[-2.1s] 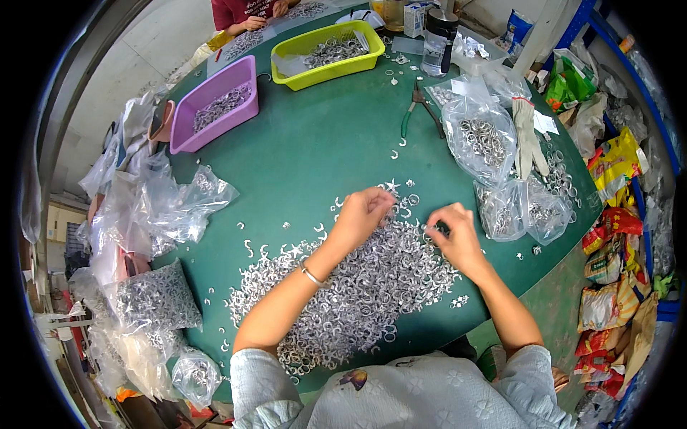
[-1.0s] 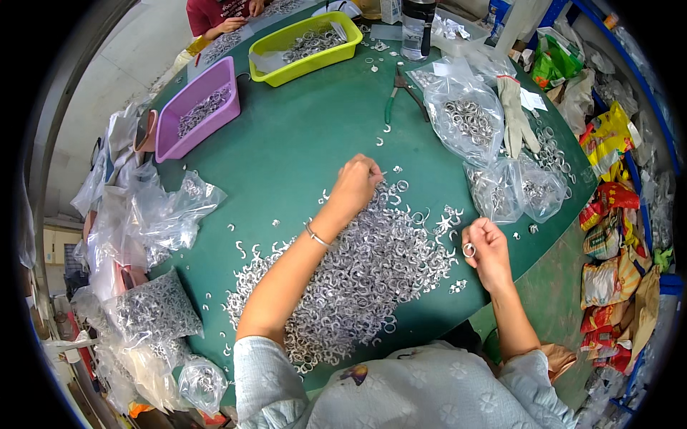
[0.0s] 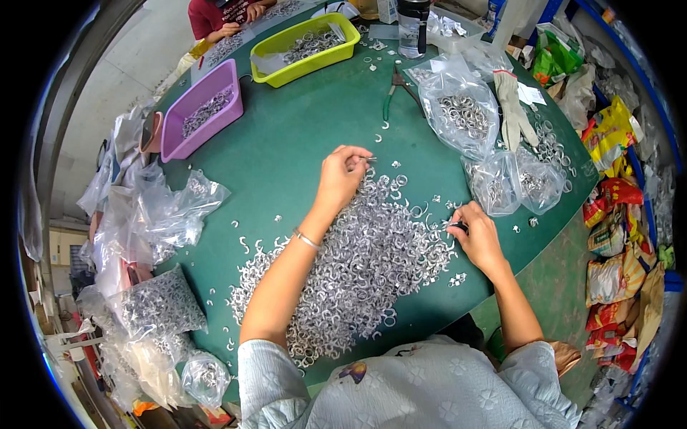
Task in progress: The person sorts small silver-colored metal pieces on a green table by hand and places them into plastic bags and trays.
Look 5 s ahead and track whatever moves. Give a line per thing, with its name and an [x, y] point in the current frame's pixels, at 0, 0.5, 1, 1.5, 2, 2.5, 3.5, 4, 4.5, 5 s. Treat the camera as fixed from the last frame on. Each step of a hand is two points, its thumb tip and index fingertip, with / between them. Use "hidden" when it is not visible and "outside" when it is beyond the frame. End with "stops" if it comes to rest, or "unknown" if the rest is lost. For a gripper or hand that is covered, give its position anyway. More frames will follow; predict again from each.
handful of small silver metal pieces: [357, 162] [361, 199] [366, 243] [357, 256] [348, 268] [339, 281] [384, 329] [397, 320] [397, 313] [395, 320]
left hand: [364, 162]/[366, 153] [368, 224]/[379, 212] [362, 236]/[373, 229] [375, 221]/[372, 214] [378, 220]/[377, 212] [341, 279]/[346, 269] [384, 306]/[396, 309] [402, 307]/[413, 291] [400, 298]/[411, 286] [399, 303]/[408, 294]
right hand: [453, 228]/[457, 218] [452, 228]/[460, 220] [463, 235]/[450, 235] [427, 238]/[423, 233] [382, 189]/[376, 178] [415, 249]/[412, 242] [429, 208]/[430, 205] [435, 212]/[435, 203] [422, 235]/[423, 241] [507, 194]/[512, 192]

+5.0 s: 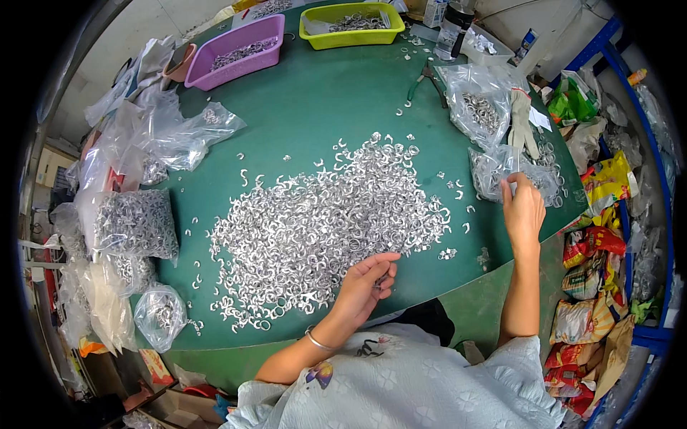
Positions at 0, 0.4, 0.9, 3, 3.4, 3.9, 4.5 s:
left hand: [388, 264]/[398, 257] [385, 266]/[396, 259] [384, 268]/[394, 261] [90, 199]/[93, 193] [134, 244]/[130, 232] [269, 287]/[260, 276] [292, 290]/[283, 276]
right hand: [506, 184]/[510, 184] [426, 221]/[426, 217] [473, 194]/[476, 191] [354, 281]/[345, 273] [327, 284]/[313, 270] [338, 279]/[332, 268] [328, 265]/[329, 261]

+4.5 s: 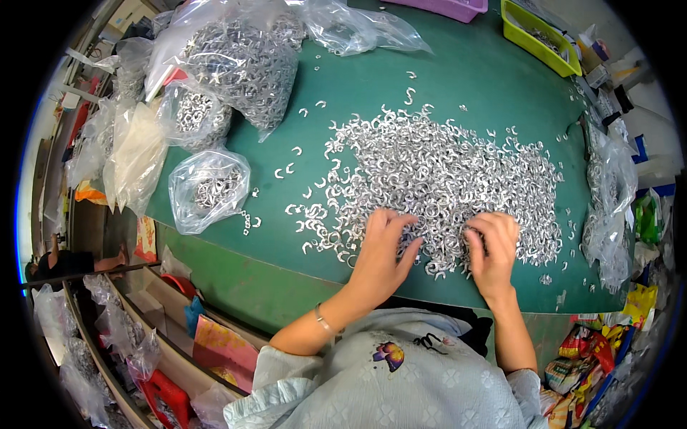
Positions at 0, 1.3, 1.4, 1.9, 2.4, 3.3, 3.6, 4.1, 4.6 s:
bunch of silver metal rings: hidden [389, 232] [388, 235] hidden hidden hidden hidden [341, 237] hidden
bunch of silver metal rings: hidden hidden [473, 191] [502, 192] hidden hidden hidden [509, 187] hidden
left hand: [409, 238]/[414, 217] [412, 224]/[410, 206] [396, 220]/[403, 208] [366, 195]/[378, 187] [367, 148]/[365, 138] [369, 203]/[369, 190] [358, 226]/[357, 218] [344, 217]/[356, 214] [365, 201]/[362, 191]
right hand: [464, 233]/[470, 228] [436, 192]/[442, 186] [450, 193]/[458, 190] [498, 165]/[495, 174] [415, 146]/[410, 140] [465, 158]/[461, 157] [465, 176]/[463, 166] [506, 164]/[497, 164] [398, 213]/[408, 209]

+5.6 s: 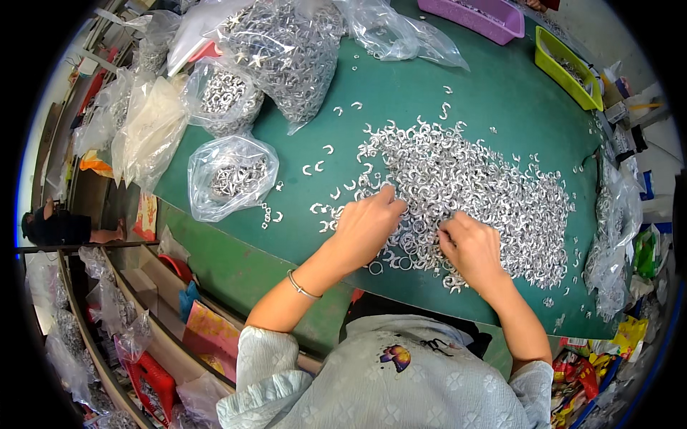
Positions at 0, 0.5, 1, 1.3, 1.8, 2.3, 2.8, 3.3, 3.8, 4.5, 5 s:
bunch of silver metal rings: hidden [373, 220] [373, 212] [392, 229] [395, 228] [394, 238] [392, 235] [399, 260] [400, 256] [376, 259] [372, 246]
bunch of silver metal rings: hidden hidden hidden [457, 235] [451, 219] [449, 224] [452, 229] [465, 217] [479, 206] [484, 208] [488, 210]
left hand: [397, 220]/[398, 210] [389, 200]/[393, 197] [396, 209]/[395, 205] [415, 232]/[411, 221] [419, 225]/[413, 219] [406, 212]/[413, 217] [414, 225]/[412, 218] [417, 234]/[424, 244] [413, 239]/[426, 235] [399, 250]/[400, 242] [401, 243]/[399, 236]
right hand: [443, 236]/[449, 235] [452, 220]/[456, 226] [431, 225]/[434, 222] [450, 204]/[442, 216] [435, 214]/[426, 206] [443, 203]/[434, 205] [427, 222]/[431, 222] [436, 249]/[432, 243] [453, 206]/[453, 199] [423, 184]/[429, 183] [489, 187]/[483, 185]

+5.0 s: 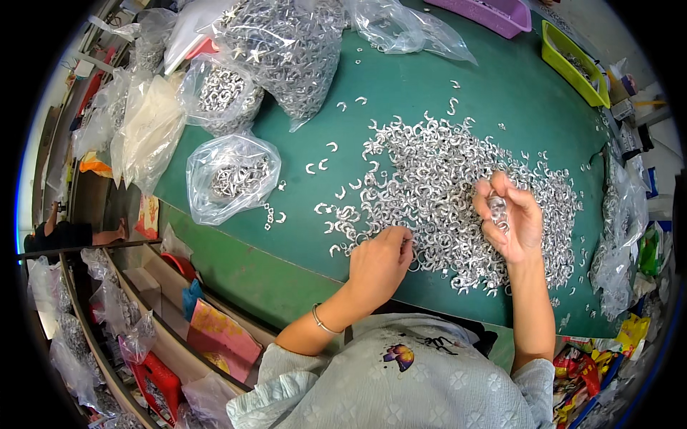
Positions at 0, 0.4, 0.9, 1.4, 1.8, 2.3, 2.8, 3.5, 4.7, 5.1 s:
bunch of silver metal rings: [379, 247] [376, 236] [391, 253] [388, 265] [392, 262] [399, 257] [415, 256] [408, 271] [408, 286] [407, 277]
bunch of silver metal rings: [498, 211] [484, 227] [468, 245] [475, 232] [495, 238] [479, 248] [475, 259] [477, 268] [478, 284] [477, 281]
left hand: [408, 244]/[405, 236] [388, 243]/[396, 237] [408, 249]/[403, 250] [407, 257]/[401, 260] [417, 264]/[418, 258] [413, 236]/[410, 245] [438, 257]/[444, 243] [436, 273]/[441, 256] [439, 287]/[448, 272] [434, 278]/[437, 256]
right hand: [500, 187]/[493, 185] [452, 240]/[454, 236] [449, 237]/[450, 237] [461, 225]/[465, 224] [477, 232]/[474, 231] [460, 243]/[458, 239] [456, 251]/[457, 244] [453, 259]/[453, 253] [452, 287]/[453, 266] [450, 279]/[451, 256]

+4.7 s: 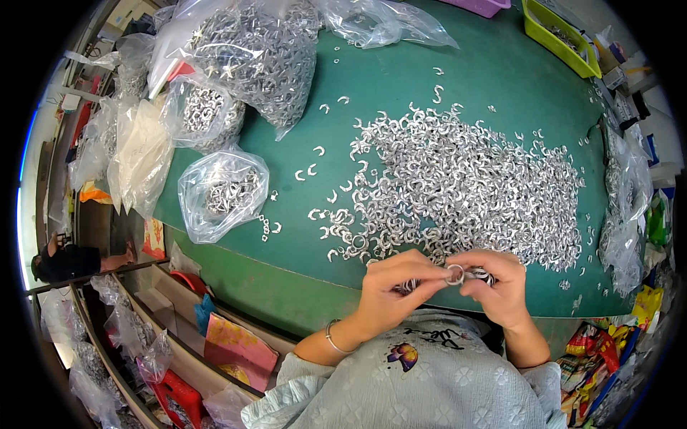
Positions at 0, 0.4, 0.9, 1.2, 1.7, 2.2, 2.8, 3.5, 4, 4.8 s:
bunch of silver metal rings: [408, 285] [407, 276] [409, 279] [409, 283] [413, 289] [410, 275] [406, 268] [414, 268] [428, 276] [434, 271]
left hand: [440, 283]/[447, 267] [434, 274]/[435, 251] [438, 275]/[436, 265] [436, 281]/[436, 273] [438, 281]/[436, 272] [435, 274]/[435, 268] [429, 260]/[430, 256] [434, 265]/[437, 265] [446, 275]/[451, 269] [447, 268]/[450, 258]
right hand: [453, 282]/[452, 260] [450, 274]/[449, 251] [452, 272]/[453, 260] [452, 275]/[454, 266] [453, 274]/[455, 268] [452, 264]/[454, 262] [449, 263]/[452, 260] [586, 268]/[582, 270] [594, 287]/[590, 285] [505, 251]/[509, 240]

